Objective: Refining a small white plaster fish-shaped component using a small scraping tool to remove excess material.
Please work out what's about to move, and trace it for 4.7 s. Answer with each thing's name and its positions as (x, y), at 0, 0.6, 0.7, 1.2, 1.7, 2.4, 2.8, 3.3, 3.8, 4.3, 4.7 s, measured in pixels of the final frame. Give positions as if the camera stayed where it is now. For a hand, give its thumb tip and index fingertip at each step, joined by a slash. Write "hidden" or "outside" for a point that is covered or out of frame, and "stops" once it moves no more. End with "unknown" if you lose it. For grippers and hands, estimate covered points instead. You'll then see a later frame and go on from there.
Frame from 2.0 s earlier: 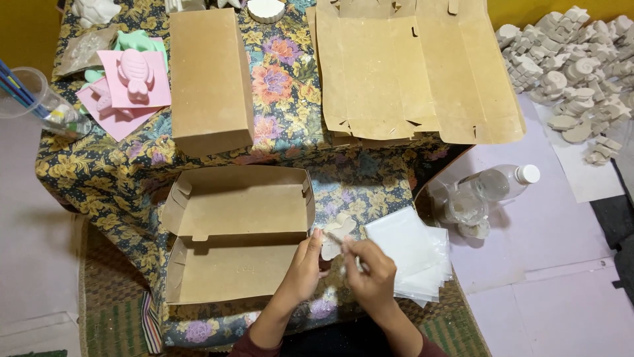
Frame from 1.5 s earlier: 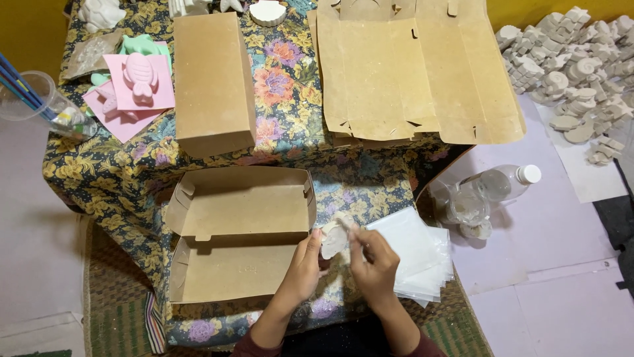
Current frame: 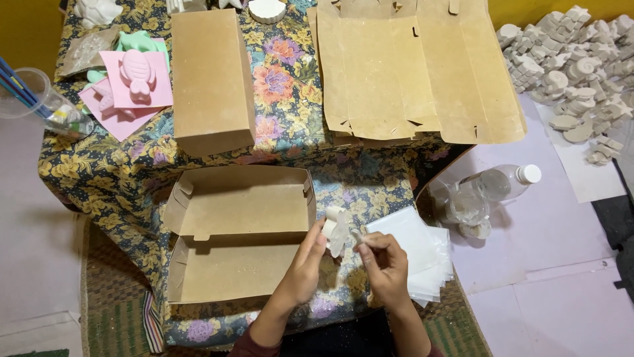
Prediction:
white plaster fish: (336, 232) (335, 238) (333, 236) (335, 235) (337, 234) (337, 169) (337, 167) (323, 163) (321, 165) (324, 173) (323, 175)
small white scraping tool: (360, 238) (351, 253) (331, 259) (334, 257) (377, 226) (369, 147) (382, 152) (376, 147) (353, 149) (344, 161) (339, 170)
left hand: (322, 236)/(329, 217) (317, 232)/(346, 231) (313, 227)/(342, 218) (318, 229)/(346, 239) (320, 231)/(345, 226) (337, 177)/(343, 169) (319, 177)/(333, 164) (326, 183)/(324, 148) (322, 178)/(326, 153) (320, 186)/(328, 162) (320, 191)/(328, 166)
right hand: (361, 249)/(361, 245) (351, 255)/(344, 256) (335, 265)/(331, 258) (344, 259)/(335, 258) (372, 226)/(370, 231) (350, 164)/(345, 142) (356, 165)/(348, 146) (359, 182)/(337, 140) (358, 149)/(358, 153) (346, 162)/(352, 153) (343, 175)/(349, 165)

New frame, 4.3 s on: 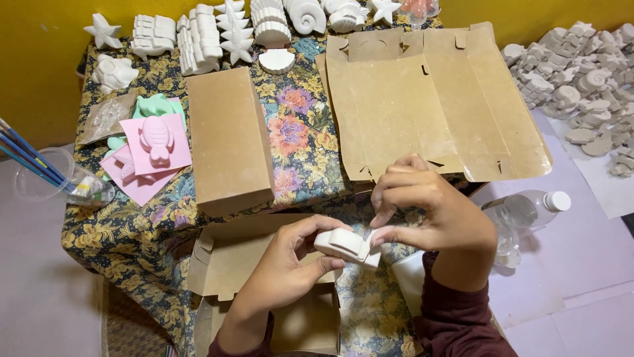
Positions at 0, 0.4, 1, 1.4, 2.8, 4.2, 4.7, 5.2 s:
white plaster fish: (347, 247) (346, 250) (342, 242) (344, 240) (348, 248) (324, 255) (328, 248) (329, 245)
small white scraping tool: (369, 241) (365, 252) (370, 225) (381, 191) (363, 226) (337, 214) (357, 201) (349, 223)
left hand: (344, 260)/(351, 235) (345, 266)/(350, 239) (342, 255)/(344, 225) (346, 259)/(345, 226) (350, 258)/(342, 245) (307, 216)/(333, 196) (305, 216)/(360, 245) (303, 224)/(349, 239)
right hand: (372, 244)/(377, 230) (370, 260)/(374, 244) (373, 222)/(386, 212) (374, 195)/(393, 193) (361, 235)/(359, 229) (340, 254)/(321, 215) (371, 208)/(356, 192) (363, 238)/(374, 236)

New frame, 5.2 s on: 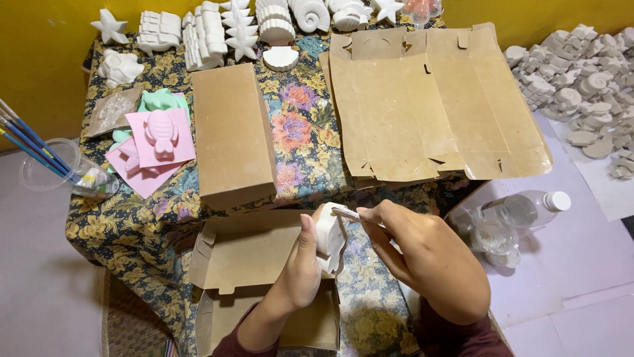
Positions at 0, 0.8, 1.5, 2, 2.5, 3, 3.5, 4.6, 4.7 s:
white plaster fish: (330, 238) (329, 230) (331, 232) (332, 248) (329, 246) (326, 243) (324, 242) (341, 260) (341, 262)
small white scraping tool: (351, 215) (345, 218) (362, 189) (351, 217) (354, 230) (351, 229) (350, 230) (361, 239) (356, 242)
left hand: (305, 217)/(351, 233) (309, 215)/(343, 220) (309, 213)/(350, 216) (318, 213)/(370, 241) (312, 214)/(360, 236) (307, 213)/(350, 233) (308, 211)/(346, 240) (329, 226)/(367, 237) (332, 225)/(370, 252)
right hand: (364, 230)/(375, 228) (357, 229)/(374, 231) (376, 206)/(374, 197) (365, 218)/(376, 214) (364, 232)/(378, 228) (359, 229)/(382, 233) (357, 229)/(375, 230) (368, 226)/(368, 233) (361, 230)/(360, 236)

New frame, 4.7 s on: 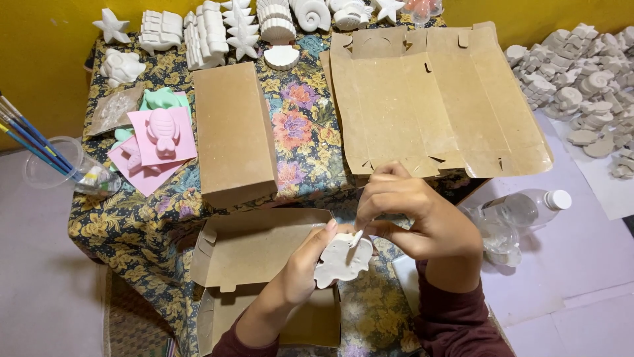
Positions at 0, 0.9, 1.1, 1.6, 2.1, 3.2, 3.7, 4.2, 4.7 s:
white plaster fish: (342, 259) (345, 262) (345, 264) (335, 257) (325, 245) (322, 244) (323, 241) (320, 227) (323, 228)
small white scraping tool: (357, 238) (361, 237) (348, 240) (353, 232) (357, 224) (347, 226) (342, 221) (348, 216) (338, 217)
left hand: (333, 222)/(371, 249) (333, 225)/(371, 234) (330, 230)/(345, 264) (324, 220)/(361, 243) (308, 211)/(350, 224) (308, 210)/(339, 236) (306, 210)/(333, 234) (287, 206)/(334, 195) (298, 208)/(339, 196)
right hand: (362, 226)/(360, 233) (365, 226)/(365, 232) (351, 228)/(355, 236) (359, 221)/(373, 226) (362, 226)/(380, 223) (356, 215)/(362, 220) (352, 216)/(369, 219) (358, 215)/(361, 214) (365, 214)/(368, 218)

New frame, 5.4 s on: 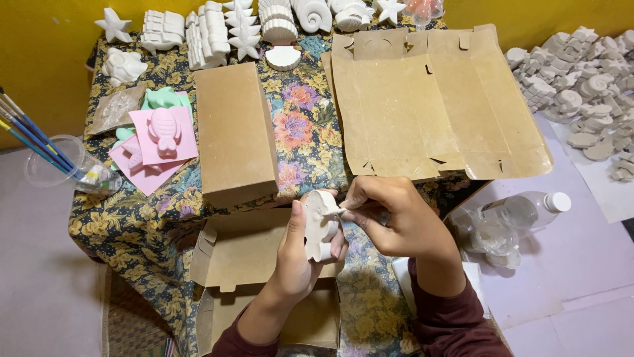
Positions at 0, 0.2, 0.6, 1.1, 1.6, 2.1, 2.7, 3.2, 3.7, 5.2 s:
white plaster fish: (321, 225) (319, 226) (319, 224) (315, 222) (324, 225) (331, 222) (330, 222) (328, 222) (326, 218) (325, 212)
small white scraping tool: (335, 212) (335, 219) (335, 212) (332, 210) (368, 201) (383, 184) (345, 208) (344, 208) (341, 205) (351, 212)
left hand: (295, 203)/(337, 195) (293, 204)/(336, 197) (293, 203)/(335, 197) (289, 201)/(332, 195) (301, 208)/(329, 194) (312, 210)/(334, 191) (324, 218)/(337, 195) (321, 217)/(335, 196) (318, 216)/(326, 190) (321, 211)/(319, 187)
right hand: (345, 212)/(354, 214) (345, 219)/(354, 219) (348, 212)/(357, 215) (347, 212)/(356, 218) (341, 229)/(353, 201) (356, 193)/(363, 177) (359, 206)/(364, 208) (357, 205)/(369, 209) (350, 205)/(365, 210) (363, 200)/(362, 212)

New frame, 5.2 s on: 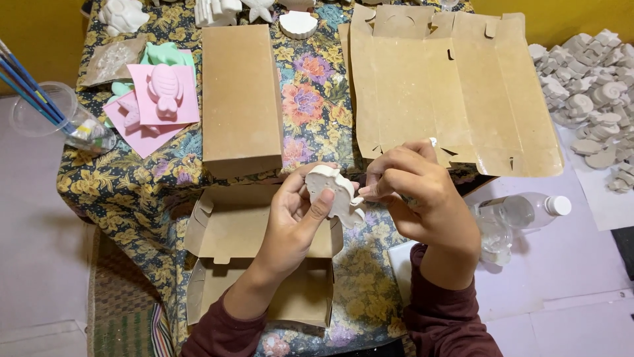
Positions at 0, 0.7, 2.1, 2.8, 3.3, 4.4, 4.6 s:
white plaster fish: (334, 194) (333, 195) (323, 196) (321, 187) (344, 211) (340, 208) (339, 207)
small white scraping tool: (362, 197) (360, 199) (358, 202) (360, 207) (395, 187) (368, 204) (376, 195)
left hand: (331, 193)/(329, 168) (333, 193)/(330, 167) (324, 190)/(323, 173) (319, 184)/(317, 165) (348, 218)/(360, 198) (347, 207)/(356, 197) (342, 205)/(351, 195)
right hand: (376, 186)/(374, 198) (379, 190)/(371, 201) (368, 192)/(368, 201) (373, 200)/(375, 211) (373, 185)/(374, 183) (379, 197)/(384, 202) (399, 187)/(394, 195)

